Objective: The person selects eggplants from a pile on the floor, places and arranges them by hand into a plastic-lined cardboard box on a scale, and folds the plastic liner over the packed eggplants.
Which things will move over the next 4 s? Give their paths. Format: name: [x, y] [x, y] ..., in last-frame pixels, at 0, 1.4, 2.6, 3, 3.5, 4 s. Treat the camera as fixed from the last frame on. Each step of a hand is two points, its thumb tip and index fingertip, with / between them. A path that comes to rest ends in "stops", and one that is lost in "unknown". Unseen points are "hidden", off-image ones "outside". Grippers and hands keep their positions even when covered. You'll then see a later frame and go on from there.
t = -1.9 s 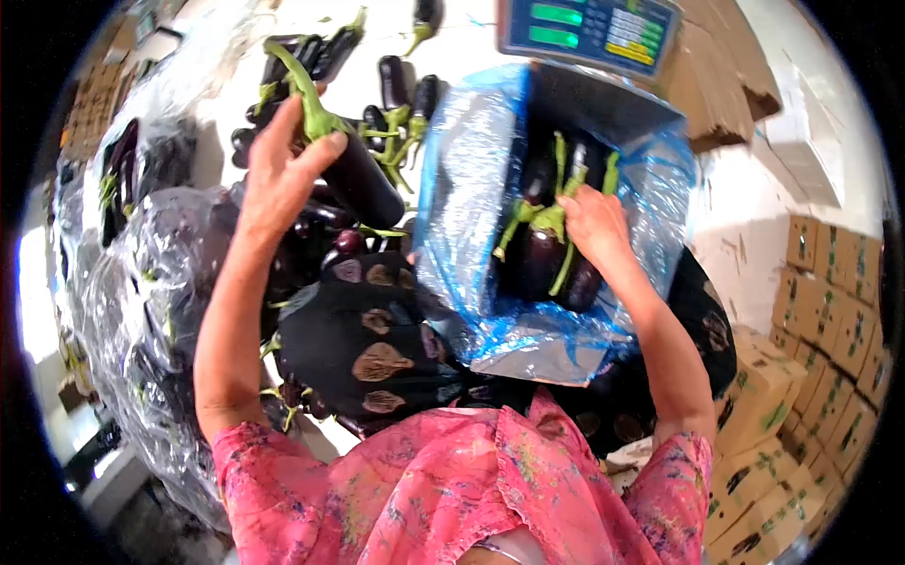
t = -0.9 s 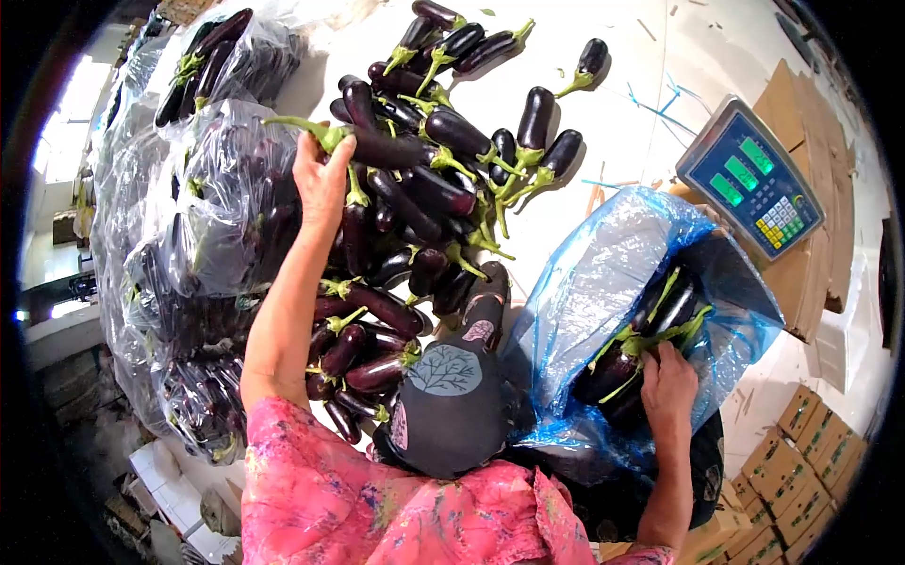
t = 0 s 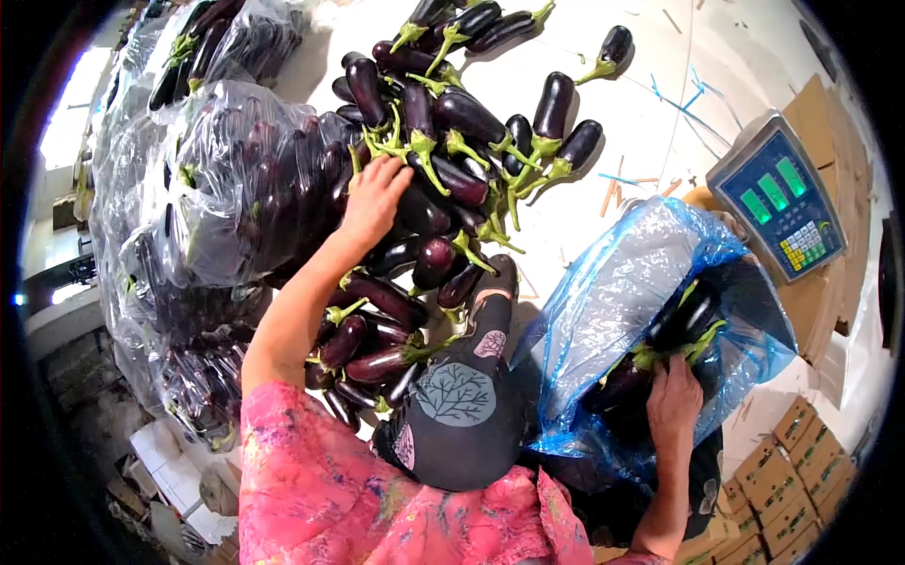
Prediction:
long glossy purple eggplant: [416, 206] [691, 387] [709, 354] [711, 356] [696, 364] [696, 364]
blue plastic box liner: [653, 339] [653, 339] [653, 339] [653, 339] [644, 355] [639, 349]
left hand: [391, 194]/[406, 172] [716, 421]/[730, 354] [659, 420]/[711, 399] [675, 406]/[701, 391] [723, 279]/[740, 240] [733, 234]/[733, 232]
right hand: [663, 364]/[668, 363] [703, 415]/[709, 409] [695, 421]/[720, 399] [715, 422]/[740, 405] [759, 395]/[789, 387] [776, 360]/[772, 350]

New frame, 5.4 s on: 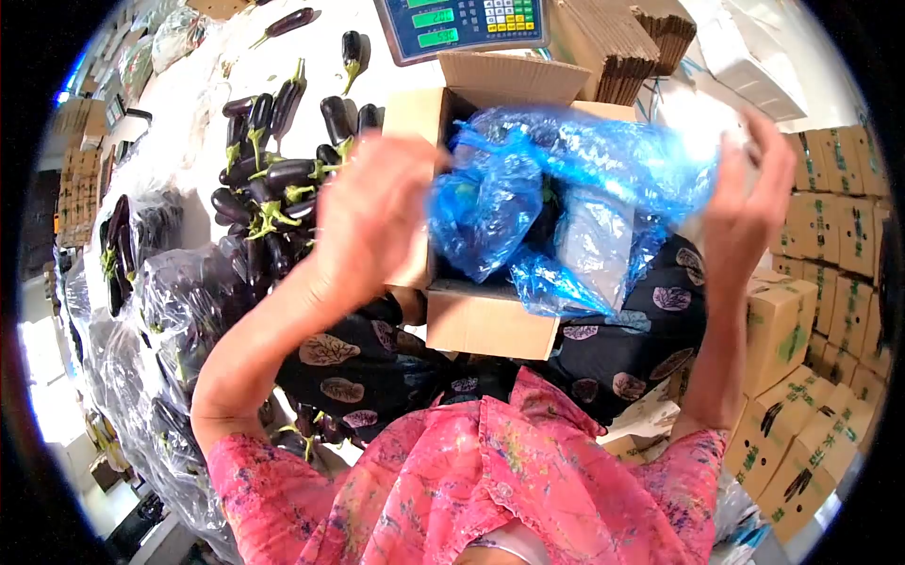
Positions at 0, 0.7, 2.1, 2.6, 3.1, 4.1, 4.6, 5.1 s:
long glossy purple eggplant: [514, 162] [514, 162] [511, 156] [552, 141] [560, 152] [517, 161] [521, 207] [510, 235]
blue plastic box liner: [554, 205] [498, 221] [500, 217] [517, 210] [524, 218] [500, 221] [508, 211] [501, 217]
left hand: [418, 184]/[445, 157] [397, 192]/[434, 169] [483, 183]/[486, 164] [521, 184]/[533, 140] [531, 196]/[539, 156] [481, 173]/[508, 145] [486, 156]/[511, 132] [485, 129]/[487, 108]
right hand: [716, 138]/[724, 119] [459, 358]/[451, 353] [539, 199]/[508, 178] [591, 157]/[584, 121] [611, 187]/[598, 151] [520, 218]/[501, 204] [512, 170]/[532, 137] [501, 191]/[523, 169]

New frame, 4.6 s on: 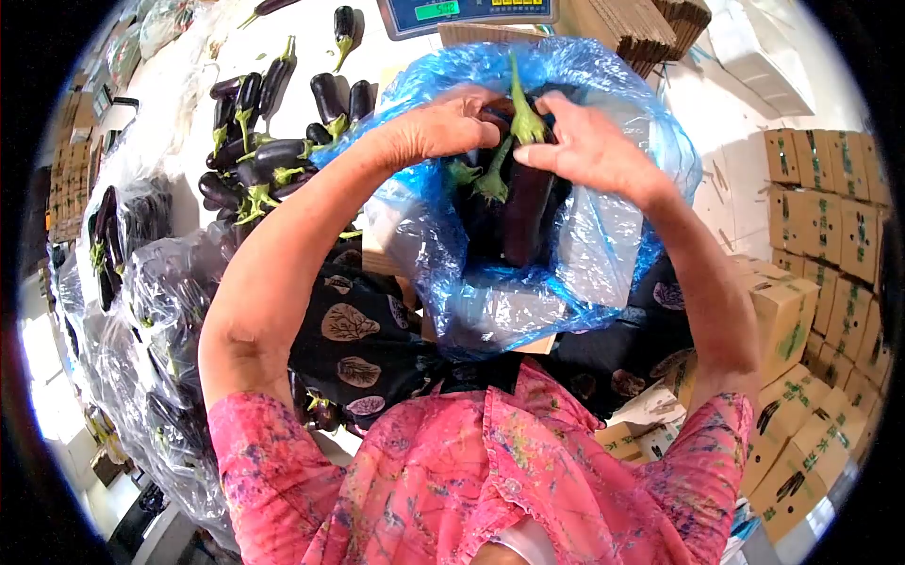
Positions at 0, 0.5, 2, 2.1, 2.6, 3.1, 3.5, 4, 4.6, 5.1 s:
long glossy purple eggplant: [527, 195] [513, 222] [515, 203] [515, 203] [515, 211] [516, 206] [511, 205] [516, 218] [524, 208] [516, 214]
blue plastic box liner: [512, 198] [504, 203] [525, 206] [527, 207] [534, 207] [532, 173] [512, 173] [499, 191] [504, 193] [504, 198]
left hand: [491, 138]/[517, 112] [489, 108]/[491, 86] [467, 111]/[482, 87] [471, 118]/[479, 102] [485, 123]/[487, 115] [486, 42]/[486, 38] [420, 18]/[429, 17] [360, 59]/[368, 47] [497, 264]/[517, 203] [505, 262]/[525, 206]
right hand: [519, 154]/[541, 119] [504, 175]/[528, 152] [629, 49]/[625, 41] [744, 54]/[743, 45] [505, 145]/[527, 134] [512, 156]/[526, 126] [548, 95]/[555, 100] [496, 180]/[514, 136] [519, 153]/[538, 134] [506, 158]/[524, 133]

